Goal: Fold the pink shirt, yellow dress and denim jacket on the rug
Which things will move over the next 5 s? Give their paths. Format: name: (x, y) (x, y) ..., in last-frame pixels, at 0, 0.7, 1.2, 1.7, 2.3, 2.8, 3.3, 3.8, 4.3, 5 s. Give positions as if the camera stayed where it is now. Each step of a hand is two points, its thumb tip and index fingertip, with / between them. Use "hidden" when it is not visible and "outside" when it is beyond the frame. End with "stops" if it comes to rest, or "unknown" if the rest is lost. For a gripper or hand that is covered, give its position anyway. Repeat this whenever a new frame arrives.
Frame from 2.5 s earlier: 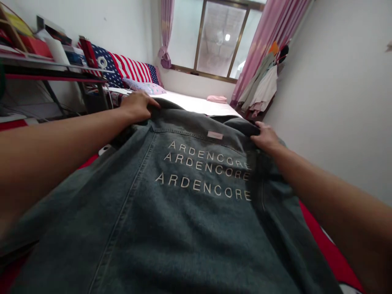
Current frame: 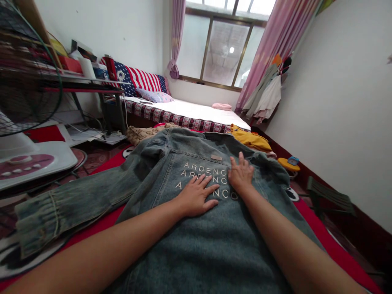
left hand: (219, 203)/(219, 186) (180, 166)/(175, 168) (193, 132)/(196, 128) (201, 123)/(197, 124) (209, 167)/(205, 158) (206, 169)/(201, 162) stops
right hand: (230, 168)/(231, 157) (221, 174)/(222, 169) (222, 173)/(222, 169) (222, 173)/(222, 169) (220, 173)/(223, 166) (221, 176)/(222, 170) (284, 225)/(289, 213) (340, 290)/(332, 278) (336, 257)/(335, 255) (216, 181)/(214, 176)

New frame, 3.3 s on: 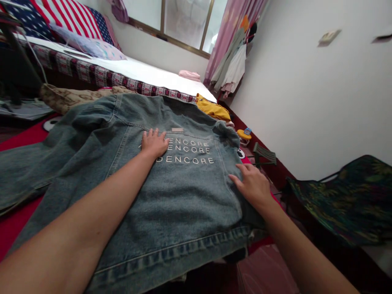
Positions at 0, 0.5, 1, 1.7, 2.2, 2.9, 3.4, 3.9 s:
blue denim jacket: (171, 180) (172, 180) (171, 179) (171, 179) (170, 177) (173, 180) (183, 180) (190, 182)
left hand: (169, 139)/(165, 133) (169, 139)/(165, 133) (169, 139)/(165, 133) (169, 140)/(166, 134) (90, 132)/(93, 125) (137, 11)/outside (133, 202)/(140, 163) (123, 202)/(121, 201)
right hand: (232, 175)/(236, 166) (256, 203)/(254, 199) (258, 186)/(258, 186) (180, 149)/(178, 145) (184, 146)/(181, 145) (164, 158)/(159, 152) (178, 147)/(182, 137) (182, 122)/(179, 127)

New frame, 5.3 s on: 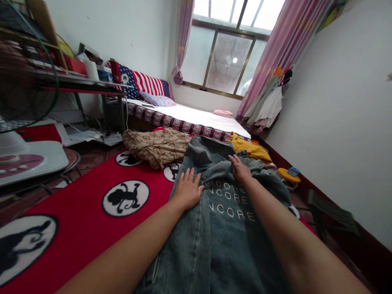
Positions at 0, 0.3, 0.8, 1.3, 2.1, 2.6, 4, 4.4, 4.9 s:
blue denim jacket: (224, 222) (224, 221) (225, 223) (225, 212) (222, 209) (223, 215) (231, 211) (223, 217) (229, 216)
right hand: (235, 171)/(229, 157) (234, 169)/(229, 161) (269, 202)/(261, 204) (212, 146)/(211, 148) (195, 143)/(194, 142) (212, 156)/(212, 154) (226, 205)/(213, 206) (220, 225)/(198, 225) (180, 248)/(173, 213)

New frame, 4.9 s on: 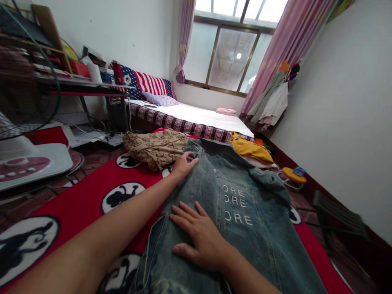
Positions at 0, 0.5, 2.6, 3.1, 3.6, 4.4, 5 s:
blue denim jacket: (222, 222) (224, 224) (223, 224) (216, 235) (216, 231) (207, 220) (207, 216)
left hand: (198, 159)/(194, 154) (198, 160)/(201, 157) (210, 178)/(205, 161) (205, 178)/(203, 158) (202, 183)/(214, 165) (186, 168)/(193, 164) (188, 173)/(194, 174)
right hand: (173, 252)/(168, 216) (173, 252)/(170, 217) (284, 163)/(289, 160) (273, 241)/(271, 224) outside/(301, 282) (241, 200)/(238, 193) (239, 155)/(238, 156)

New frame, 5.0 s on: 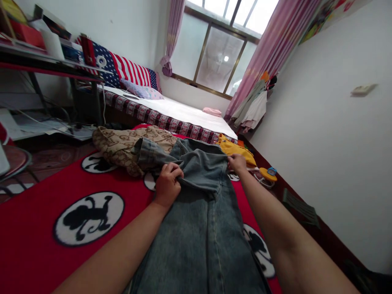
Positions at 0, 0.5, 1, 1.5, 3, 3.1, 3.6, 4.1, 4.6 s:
blue denim jacket: (195, 225) (190, 224) (190, 226) (190, 235) (187, 237) (211, 264) (196, 234) (199, 231) (198, 228)
left hand: (175, 179)/(183, 180) (178, 180)/(185, 183) (178, 179)/(183, 181) (176, 179)/(181, 182) (177, 81)/(174, 83) (219, 125)/(208, 129) (215, 230)/(216, 214) (216, 280)/(197, 279) (196, 197)/(188, 177)
right hand: (227, 158)/(226, 159) (212, 168)/(216, 162) (235, 205)/(232, 191) (217, 262)/(211, 241) (228, 185)/(219, 177) (239, 187)/(224, 180) (232, 184)/(222, 183) (219, 188)/(217, 181) (212, 208)/(206, 183)

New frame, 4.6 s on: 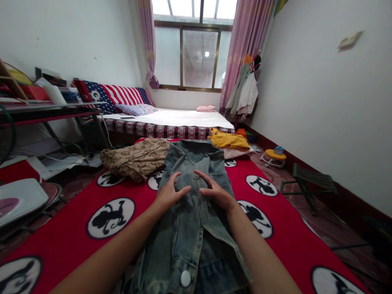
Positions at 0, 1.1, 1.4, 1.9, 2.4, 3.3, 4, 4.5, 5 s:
blue denim jacket: (193, 208) (197, 206) (197, 204) (195, 202) (196, 210) (188, 219) (190, 223) (190, 219) (190, 219)
left hand: (190, 186)/(183, 172) (199, 178)/(201, 170) (189, 179)/(197, 178) (190, 180)/(198, 176) (187, 179)/(195, 176) (179, 244)/(199, 216) (198, 226)/(212, 220) (137, 246)/(162, 240) (151, 255)/(172, 251)
right hand: (201, 190)/(196, 172) (220, 163)/(224, 159) (215, 154)/(216, 151) (205, 159)/(205, 152) (214, 192)/(203, 174) (226, 221)/(222, 221) (212, 229)/(203, 217) (261, 253)/(240, 243) (243, 249)/(226, 245)

